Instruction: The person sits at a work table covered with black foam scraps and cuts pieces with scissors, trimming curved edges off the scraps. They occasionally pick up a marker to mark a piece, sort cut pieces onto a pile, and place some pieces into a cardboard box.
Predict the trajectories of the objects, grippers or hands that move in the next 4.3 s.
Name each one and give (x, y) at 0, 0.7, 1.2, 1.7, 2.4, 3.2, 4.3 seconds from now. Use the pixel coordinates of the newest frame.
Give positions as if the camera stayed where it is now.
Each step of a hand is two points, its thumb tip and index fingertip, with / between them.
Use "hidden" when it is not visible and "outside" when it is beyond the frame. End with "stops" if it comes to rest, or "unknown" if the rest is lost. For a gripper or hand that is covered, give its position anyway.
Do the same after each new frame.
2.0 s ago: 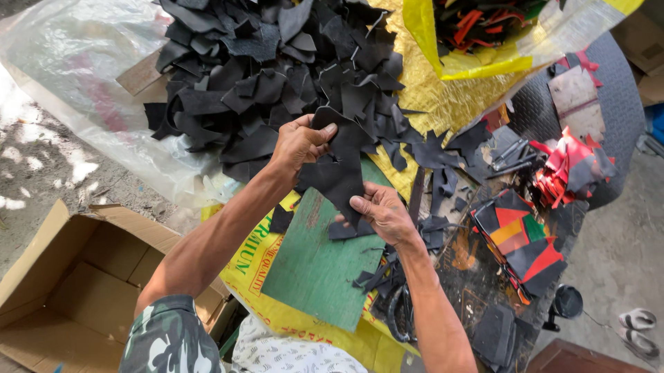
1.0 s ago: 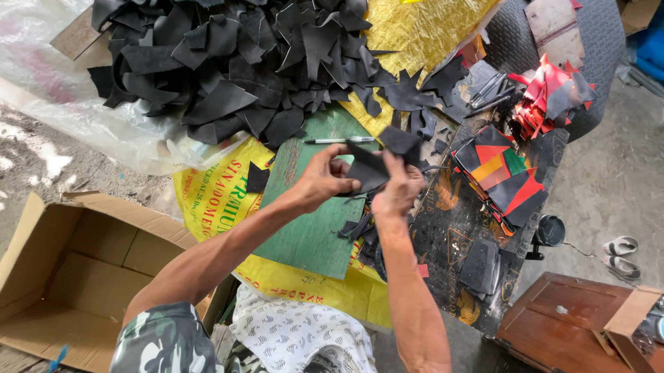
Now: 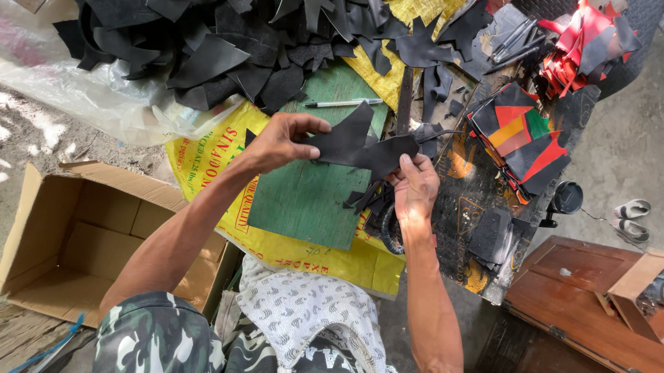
angular black foam scrap: (355, 145) (358, 176) (355, 171) (363, 172) (399, 191) (337, 146) (367, 148)
white marker pen: (343, 103) (343, 103) (343, 103) (343, 103) (344, 111) (308, 96) (325, 114)
leaf-shaped black foam piece: (343, 144) (343, 144) (343, 144) (349, 94) (307, 30) stops
left hand: (316, 155)/(328, 131) (322, 158)/(330, 149) (328, 164)/(331, 133) (332, 91)/(331, 83) (319, 125)/(322, 121) (311, 126)/(306, 119) (346, 136)/(334, 124)
right hand: (406, 158)/(408, 153) (390, 209)/(388, 192) (361, 211)/(348, 181) (344, 201)/(348, 187) (411, 194)/(409, 176) (340, 176)/(343, 157) (363, 137)/(373, 134)

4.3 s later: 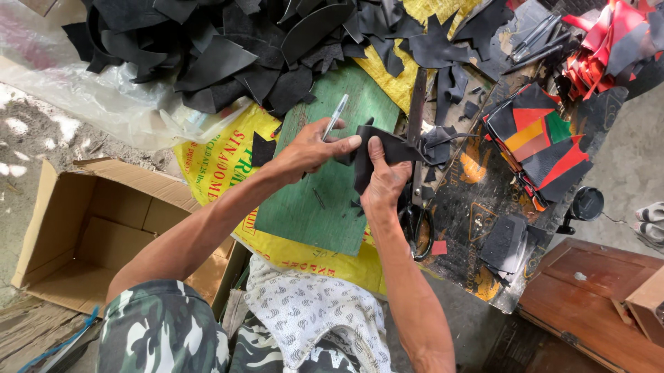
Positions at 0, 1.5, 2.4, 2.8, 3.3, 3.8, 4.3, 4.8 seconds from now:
angular black foam scrap: (378, 151) (360, 149) (334, 134) (331, 123) (332, 120) stops
white marker pen: (334, 118) (347, 101) (358, 90) (346, 49) (338, 72) (435, 126) (336, 109) (342, 122)
long dark template strip: (417, 109) (417, 109) (417, 109) (417, 109) (417, 109) (409, 136) (355, 142) (353, 143)
left hand: (356, 140)/(344, 126) (362, 144)/(360, 129) (335, 124)/(329, 109) (322, 93)/(321, 77) (309, 92)/(310, 74) (415, 108)/(407, 101) (333, 138)/(334, 129) (325, 145)/(319, 135)
right hand: (374, 141)/(383, 138) (360, 155)/(365, 151) (354, 168)/(356, 146) (349, 182)/(345, 141) (336, 182)/(319, 136) (327, 180)/(315, 145) (332, 188)/(321, 156) (380, 174)/(375, 153)

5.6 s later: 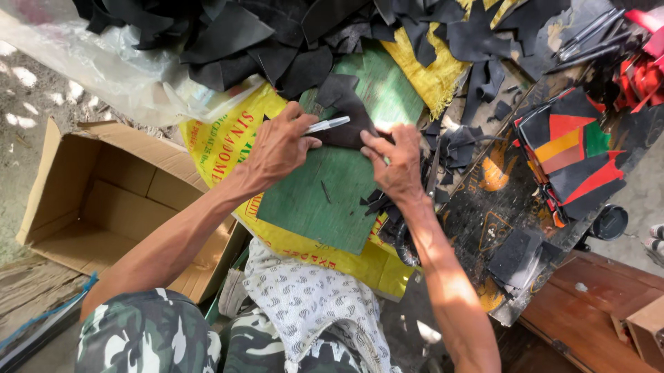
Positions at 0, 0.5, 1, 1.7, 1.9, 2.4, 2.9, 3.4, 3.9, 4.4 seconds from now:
white marker pen: (326, 124) (322, 127) (311, 100) (311, 99) (308, 98) (306, 93) (309, 95) stops
left hand: (318, 143)/(316, 122) (315, 141)/(315, 124) (309, 125)/(308, 105) stops
right hand: (361, 151)/(363, 134) (367, 152)/(363, 132) (360, 147)/(348, 131) (363, 148)/(349, 131) (363, 146)/(348, 130) (363, 147)/(348, 131) (360, 148)/(347, 131) (362, 151)/(360, 136) (380, 160)/(369, 144) (364, 153)/(359, 139)

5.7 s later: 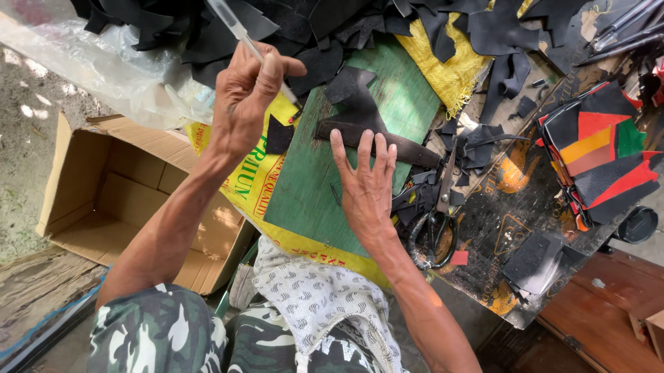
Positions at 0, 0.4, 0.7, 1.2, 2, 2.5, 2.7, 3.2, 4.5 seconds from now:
white marker pen: (250, 47) (359, 103) (391, 105) (388, 108) (314, 111) (328, 115) (387, 110) (382, 114) (306, 139)
long dark template strip: (379, 141) (393, 148) (394, 149) (394, 150) (378, 140) (379, 140) (397, 149) (396, 150) (375, 140)
left hand: (278, 68)/(295, 78) (377, 124)/(378, 120) (390, 126)/(390, 121) (387, 130)/(389, 124) (325, 119)/(324, 114) (324, 119)/(329, 114) (382, 131)/(385, 125) (386, 129)/(382, 125) (313, 135)/(317, 129)
right hand: (359, 174)/(333, 132) (348, 177)/(337, 150) (346, 176)/(334, 153) (345, 178)/(333, 153) (356, 171)/(331, 130) (358, 173)/(334, 135) (346, 173)/(342, 154) (344, 174)/(335, 151) (373, 156)/(331, 131)

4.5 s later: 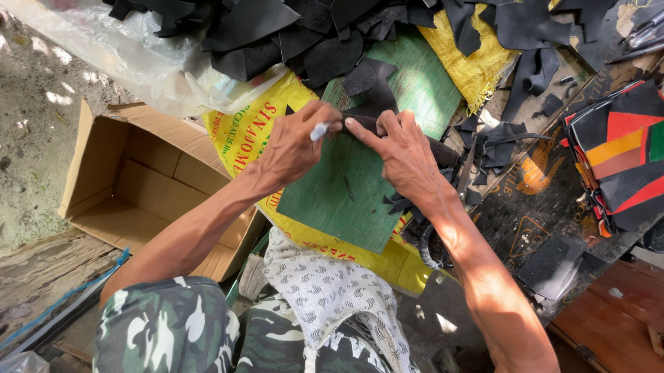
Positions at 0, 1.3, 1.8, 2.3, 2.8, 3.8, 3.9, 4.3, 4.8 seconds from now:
white marker pen: (322, 131) (350, 126) (380, 149) (388, 139) (407, 156) (419, 141) (373, 78) (325, 60) (270, 135)
long dark template strip: (392, 135) (386, 137) (400, 142) (403, 143) (399, 134) (405, 139) (397, 139) (392, 136) (386, 133)
left hand: (329, 127)/(334, 121) (359, 134)/(365, 127) (373, 153)/(381, 144) (370, 146)/(377, 139) (381, 158)/(395, 151) (354, 136)/(354, 130) (332, 111)/(322, 109) (310, 90)/(302, 74) (345, 133)/(341, 109)
right hand: (389, 151)/(348, 124) (388, 138)/(364, 123) (402, 143)/(382, 135) (403, 142)/(380, 135) (405, 143)/(387, 136) (405, 143)/(381, 135) (404, 145)/(377, 135) (386, 146)/(385, 119) (396, 144)/(389, 112)

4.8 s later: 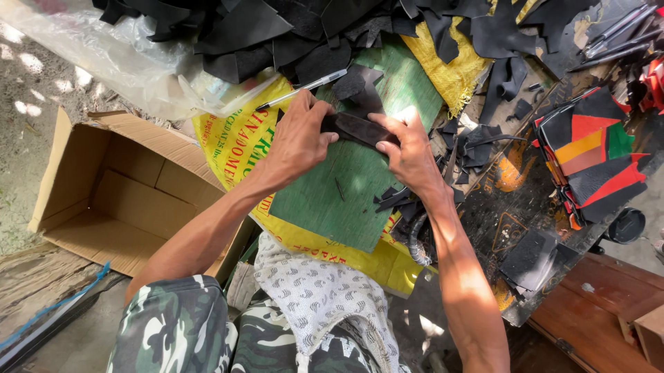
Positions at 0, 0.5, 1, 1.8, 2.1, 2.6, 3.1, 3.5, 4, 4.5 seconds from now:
angular black foam scrap: (360, 95) (379, 129) (387, 113) (391, 71) (399, 72) (408, 83) (417, 116) (415, 117) (416, 118) (412, 122)
long dark template strip: (376, 133) (429, 105) (455, 163) stops
large black-handled scissors: (446, 181) (446, 181) (446, 181) (445, 195) (452, 220) (426, 236) (403, 211) stops
left hand: (333, 137)/(329, 114) (359, 116)/(356, 106) (382, 93)/(380, 81) (376, 96)/(389, 52) (387, 96)/(403, 43) (400, 107)/(418, 53) (406, 148)/(422, 91) (407, 149)/(420, 95) stops
right hand: (382, 147)/(375, 117) (436, 116)/(444, 106) (410, 139)/(424, 127) (423, 238)/(446, 223) (438, 258)/(440, 231) (396, 262)/(393, 261) (371, 223)/(382, 217) (372, 217)/(381, 207) (367, 217)/(381, 216) (378, 218)/(381, 217)

